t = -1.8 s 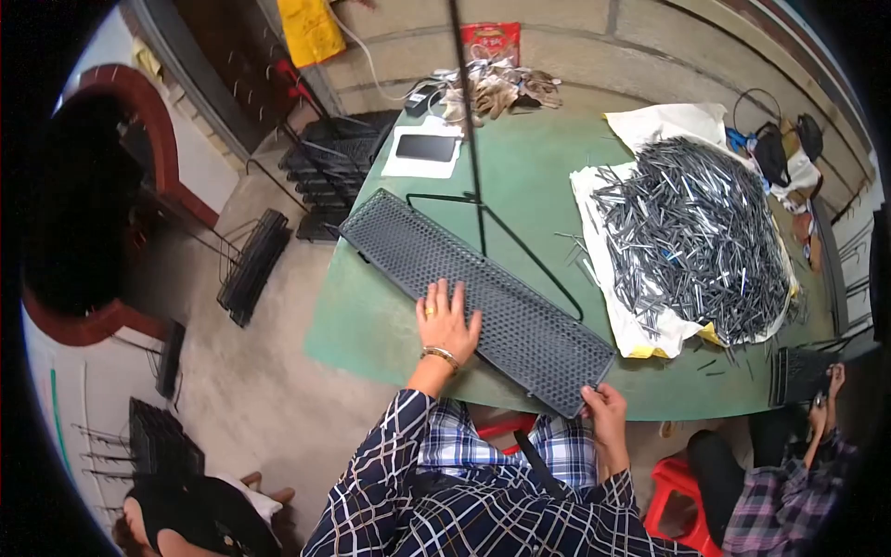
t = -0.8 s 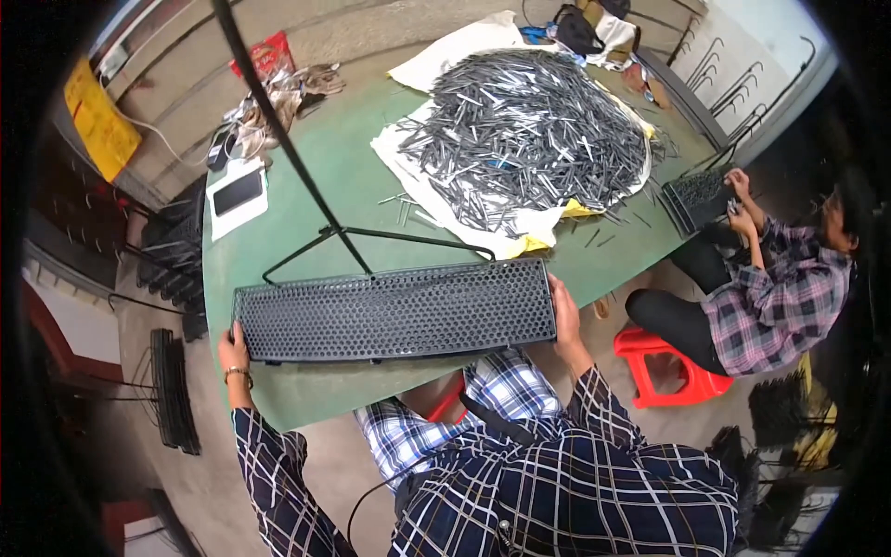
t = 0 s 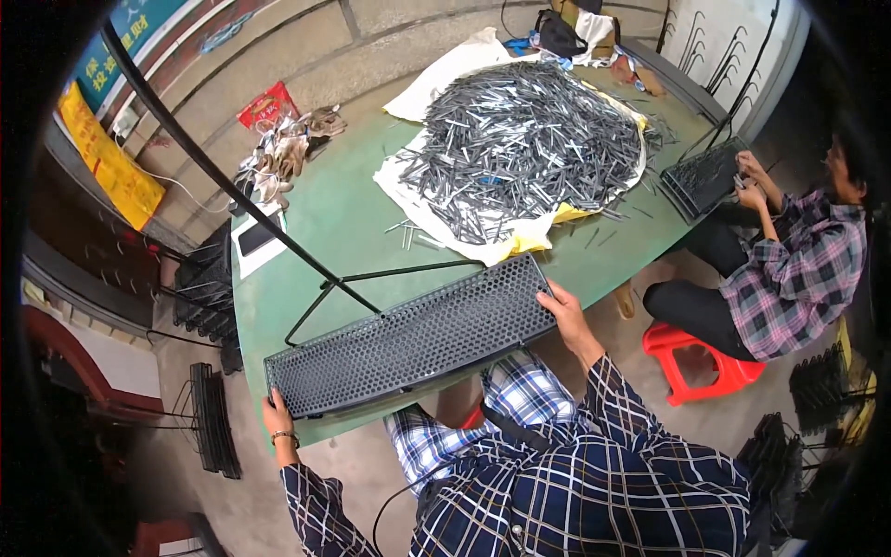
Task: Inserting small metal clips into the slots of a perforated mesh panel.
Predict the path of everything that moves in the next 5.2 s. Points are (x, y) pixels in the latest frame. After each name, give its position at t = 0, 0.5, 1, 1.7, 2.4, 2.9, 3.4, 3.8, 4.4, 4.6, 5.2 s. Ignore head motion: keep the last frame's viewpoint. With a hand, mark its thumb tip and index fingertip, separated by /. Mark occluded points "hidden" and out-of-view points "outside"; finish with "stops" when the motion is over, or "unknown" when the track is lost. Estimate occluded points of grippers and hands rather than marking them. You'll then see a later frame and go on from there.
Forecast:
black perforated mesh panel with hanging rod: (412, 343) (406, 324) (413, 328) (418, 338) (420, 336) (438, 338) stops
left hand: (274, 389)/(274, 398) (271, 391)/(272, 400) (271, 387)/(267, 395) (273, 392)/(269, 399) (273, 377)/(267, 392) (262, 388)/(248, 386) (461, 193)/(461, 194) (443, 173)/(440, 178) (462, 163)/(429, 167) (474, 157)/(447, 142) (489, 160)/(479, 134)
right hand: (541, 296)/(534, 284) (526, 271)/(518, 255) (530, 282)/(534, 267) (543, 297)/(543, 289) (553, 302)/(557, 289) (580, 327)/(581, 321) (519, 365)/(532, 354) (523, 372)/(537, 359) (525, 366)/(555, 353) (530, 370)/(555, 352) (526, 368)/(546, 344)

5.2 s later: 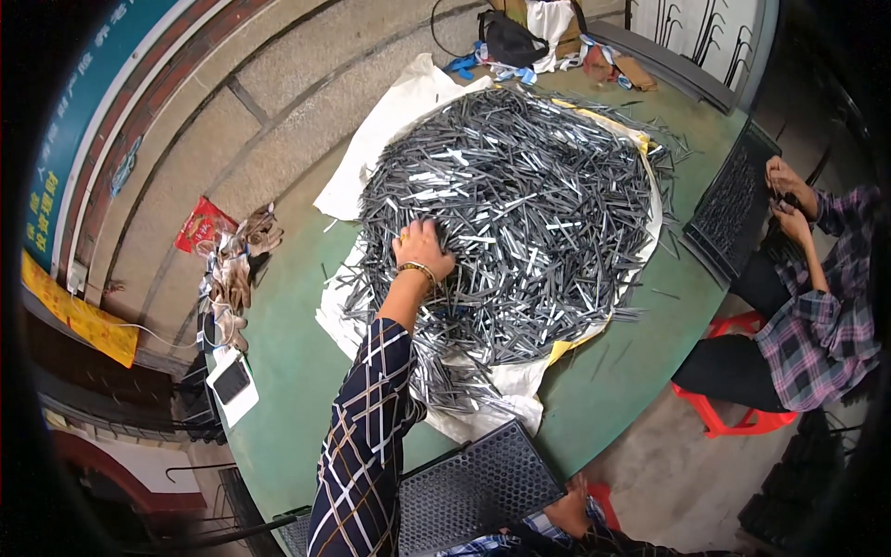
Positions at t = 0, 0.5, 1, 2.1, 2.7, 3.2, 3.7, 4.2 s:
bunch of thin metal clips: hidden hidden hidden (444, 250) (400, 258) (431, 260) (458, 279) (427, 271)
left hand: (449, 258)/(429, 224) (455, 269)/(436, 232) (443, 260)/(442, 233) (441, 272)/(443, 244) (388, 237)/(392, 237) (457, 257)/(438, 251) (480, 278)/(469, 274) (407, 250)/(415, 253)

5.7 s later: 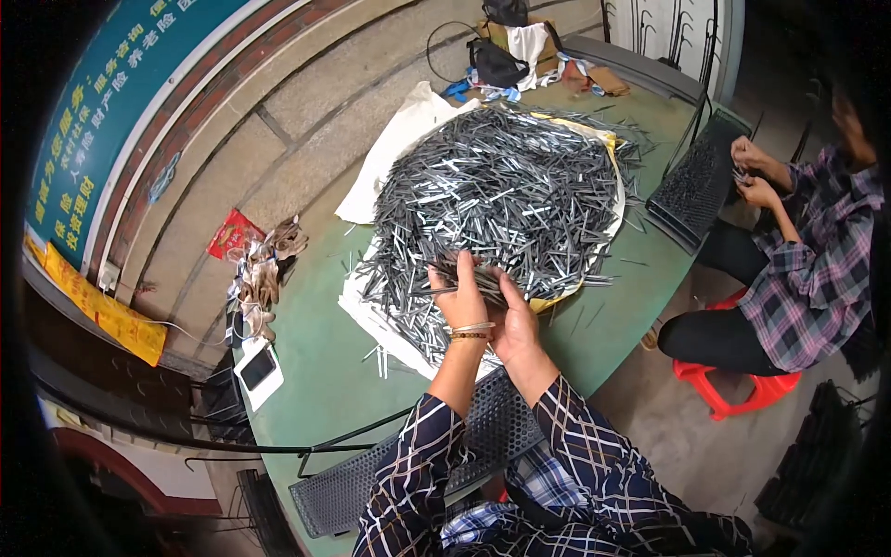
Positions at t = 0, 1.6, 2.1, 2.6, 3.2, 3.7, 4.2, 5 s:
bunch of thin metal clips: (479, 283) (493, 294) (483, 304) (479, 308) (451, 283) (468, 297) (469, 308) (436, 344)
left hand: (463, 255)/(458, 258) (455, 263)/(488, 280) (485, 284)/(501, 290) (497, 298)/(494, 308) (453, 261)/(456, 265) (495, 295)/(479, 280) (452, 286)/(458, 288) (410, 327)/(419, 330)
right hand: (509, 275)/(490, 268) (488, 260)/(485, 253) (459, 269)/(452, 268) (453, 271)/(450, 273) (505, 261)/(475, 265) (501, 276)/(478, 272) (493, 282)/(467, 283) (447, 356)/(446, 329)

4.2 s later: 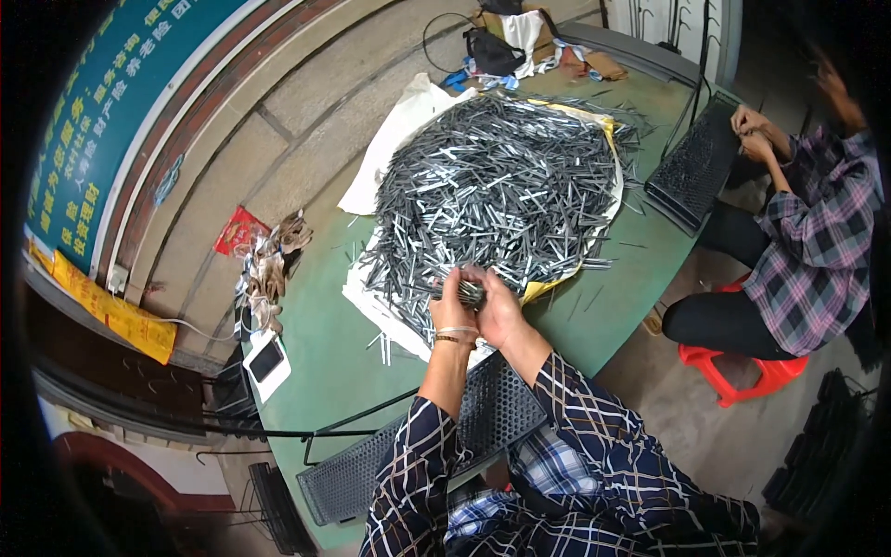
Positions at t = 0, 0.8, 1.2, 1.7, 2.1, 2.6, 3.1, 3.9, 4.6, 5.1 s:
black perforated mesh panel with hanging rod: (434, 444) (434, 444) (434, 444) (434, 444) (434, 444) (434, 444) (434, 444) (426, 441) (450, 417) (406, 455)
bunch of thin metal clips: (469, 292) (437, 328) (417, 374) (429, 425) (411, 477) (397, 530) (325, 530) (329, 536) (333, 541) (383, 545)
red plastic stool: (608, 471) (608, 471) (608, 471) (608, 471) (608, 471) (608, 471) (608, 471) (608, 471) (608, 471) (528, 490)
left hand: (452, 271)/(458, 273) (411, 312)/(420, 314) (409, 364)/(416, 363) (439, 420)/(433, 414) (410, 475)/(406, 469) (390, 515)/(386, 508) (313, 521)/(316, 520) unknown
right hand: (493, 267)/(467, 268) (447, 340)/(447, 314) (435, 382)/(436, 358) (467, 402)/(440, 397) (426, 446)/(408, 447) (399, 517)/(395, 500) (309, 439)/(312, 418) (531, 372)/(539, 369) (564, 329)/(574, 311) (428, 516)/(423, 508)

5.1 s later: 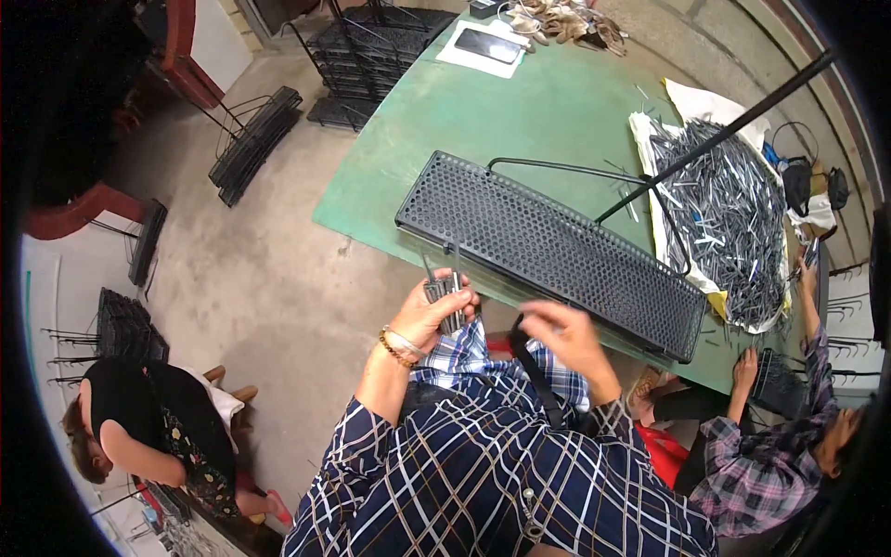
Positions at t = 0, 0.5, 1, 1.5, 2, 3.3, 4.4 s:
bunch of thin metal clips: (445, 299) (422, 255) (402, 211) (413, 269) (440, 274) (454, 286) (454, 275)
red plastic stool: (505, 338) (497, 338) (494, 326) (482, 325) stops
left hand: (466, 293)/(465, 281) (446, 253)/(442, 242) (424, 215)/(422, 209) (436, 268)/(438, 255) (462, 277)/(463, 264) (478, 289)/(479, 279) (473, 276)/(477, 269)
right hand: (531, 324)/(525, 310) (482, 294)/(476, 293) (484, 246)/(473, 241) (485, 324)/(492, 314) (492, 388)/(495, 394) (488, 321)/(483, 318) (495, 229)/(492, 228)

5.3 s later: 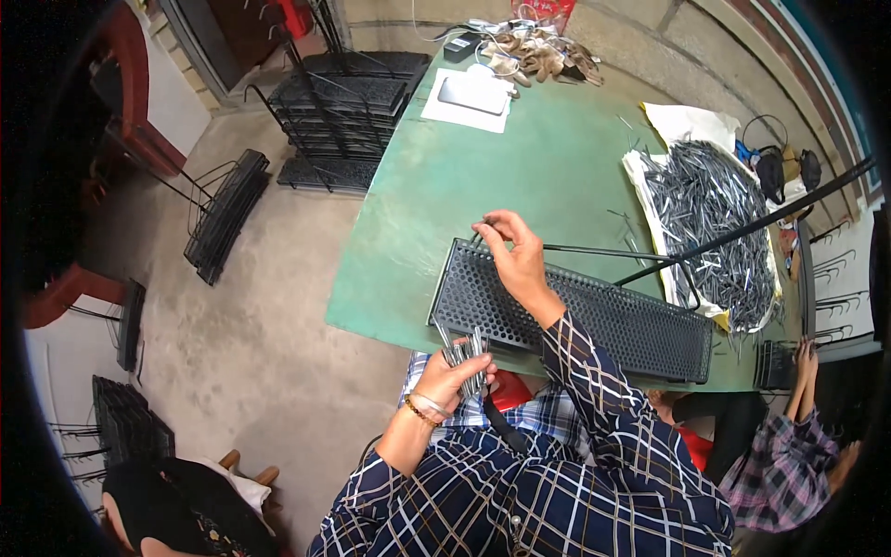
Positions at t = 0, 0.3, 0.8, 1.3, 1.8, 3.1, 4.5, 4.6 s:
bunch of thin metal clips: (468, 365) (465, 361) (470, 365) (471, 365) (467, 345) (479, 361) stops
single thin metal clip: (479, 234) (469, 236) (460, 242) hidden hidden hidden hidden hidden
single thin metal clip: hidden hidden hidden hidden (475, 326) (467, 246) hidden hidden
left hand: (486, 356)/(481, 348) (486, 357)/(483, 348) (491, 362)/(488, 353) (493, 364)/(492, 358) (488, 345)/(486, 336) (500, 360)/(498, 354) (495, 361)/(498, 355) (490, 357)/(494, 349)
right hand: (488, 228)/(491, 221) (475, 235)/(479, 226) (469, 249)/(467, 237) (467, 251)/(466, 239) (473, 308)/(473, 309) (473, 251)/(478, 243) (489, 255)/(489, 247) (490, 261)/(491, 254)

